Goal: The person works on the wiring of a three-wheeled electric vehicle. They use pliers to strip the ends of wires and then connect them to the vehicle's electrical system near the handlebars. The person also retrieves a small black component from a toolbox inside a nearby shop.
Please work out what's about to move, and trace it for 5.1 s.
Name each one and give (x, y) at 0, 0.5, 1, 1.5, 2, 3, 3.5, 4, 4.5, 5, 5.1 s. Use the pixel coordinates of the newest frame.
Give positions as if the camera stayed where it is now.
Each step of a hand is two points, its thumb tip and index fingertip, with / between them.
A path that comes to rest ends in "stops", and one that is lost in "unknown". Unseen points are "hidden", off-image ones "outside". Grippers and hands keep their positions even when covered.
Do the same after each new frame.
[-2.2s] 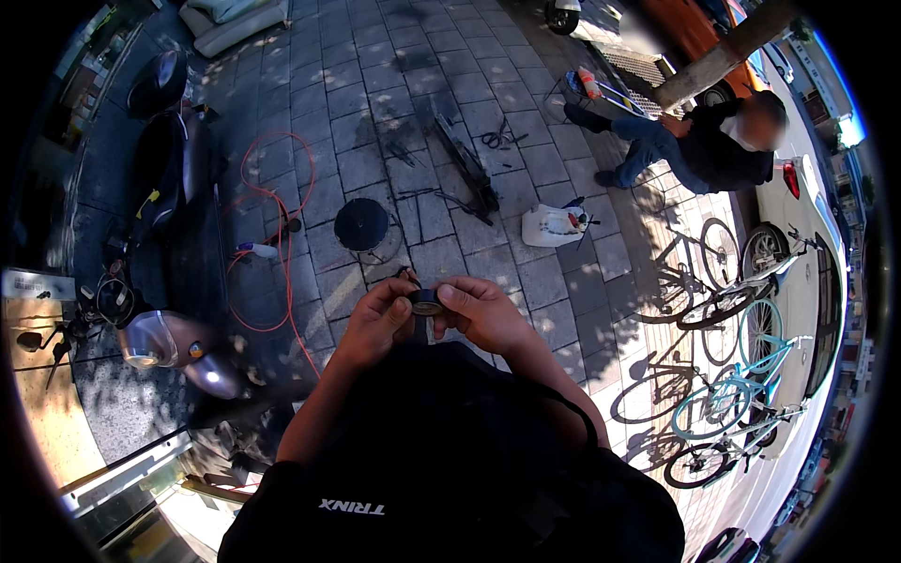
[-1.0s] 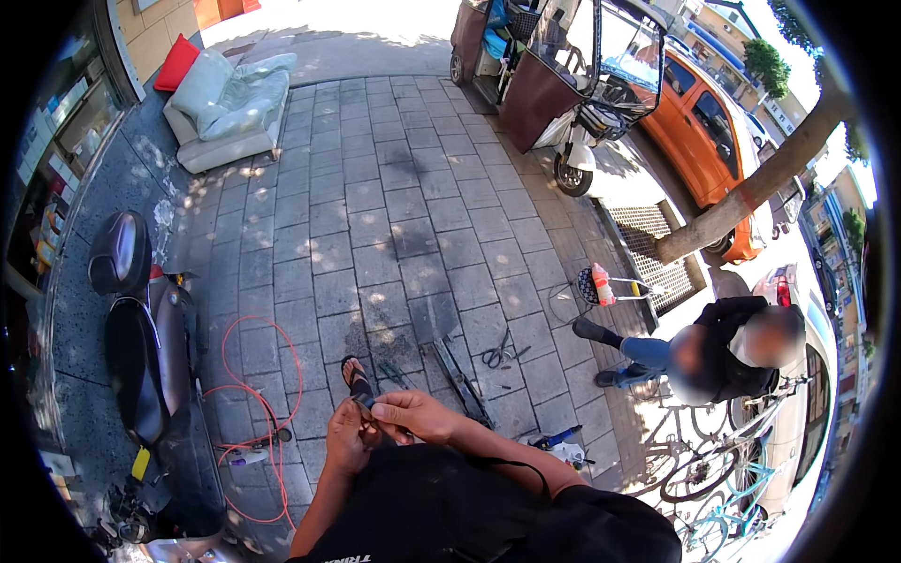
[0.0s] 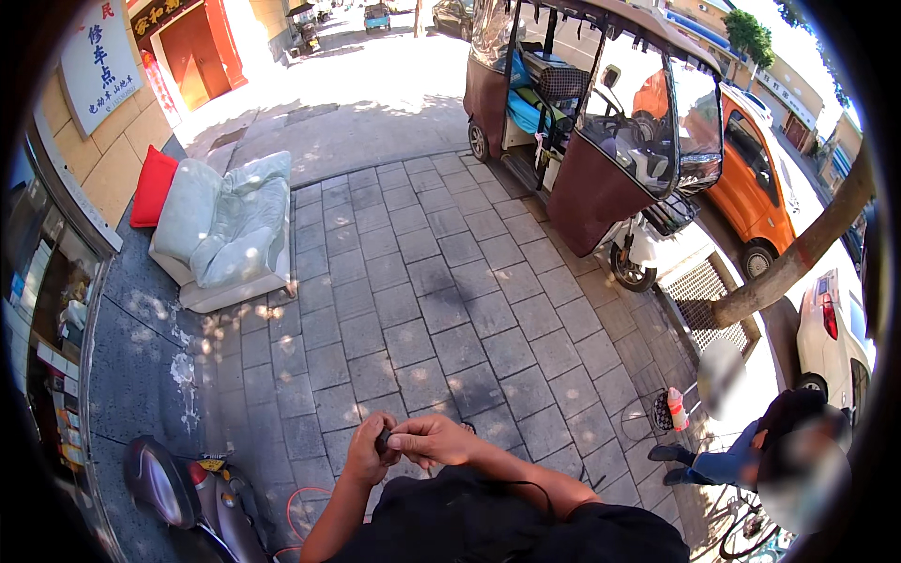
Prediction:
roll of black electrical tape: (383, 441) (411, 279) (433, 183) (435, 107) (443, 102) (452, 100) (460, 105) stops
left hand: (372, 414)/(393, 431) (399, 273)/(417, 291) (430, 173)/(444, 185) (424, 102)/(438, 109) (437, 91)/(447, 108) (450, 94)/(457, 103) (458, 99)/(464, 109) (459, 97)/(466, 105) (462, 102)/(464, 116) (461, 98)/(466, 111) (463, 92)/(468, 106)
right hand: (394, 435)/(388, 443) (411, 274)/(411, 290) (441, 178)/(434, 186) (444, 105)/(435, 109) (448, 101)/(443, 106) (456, 97)/(452, 102) (464, 105)/(459, 107) stops

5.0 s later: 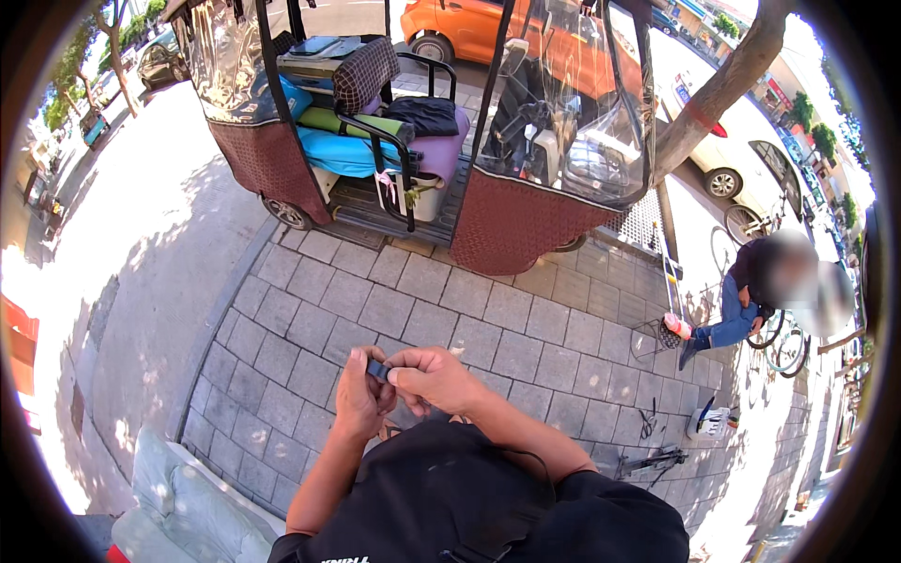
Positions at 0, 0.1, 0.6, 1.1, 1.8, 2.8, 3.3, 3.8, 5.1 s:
left hand: (351, 346)/(386, 360) (362, 351)/(381, 351) (360, 343)/(398, 359) (352, 349)/(390, 367) (356, 361)/(381, 374) (351, 335)/(375, 370) (361, 334)/(374, 369) (364, 336)/(376, 375) (376, 339)/(386, 376)
right hand: (392, 373)/(380, 374) (392, 369)/(384, 373) (403, 371)/(390, 374) (406, 375)/(390, 378) (401, 380)/(390, 384) (392, 368)/(385, 358) (397, 369)/(392, 362) (400, 370)/(396, 363) (411, 359)/(407, 353)

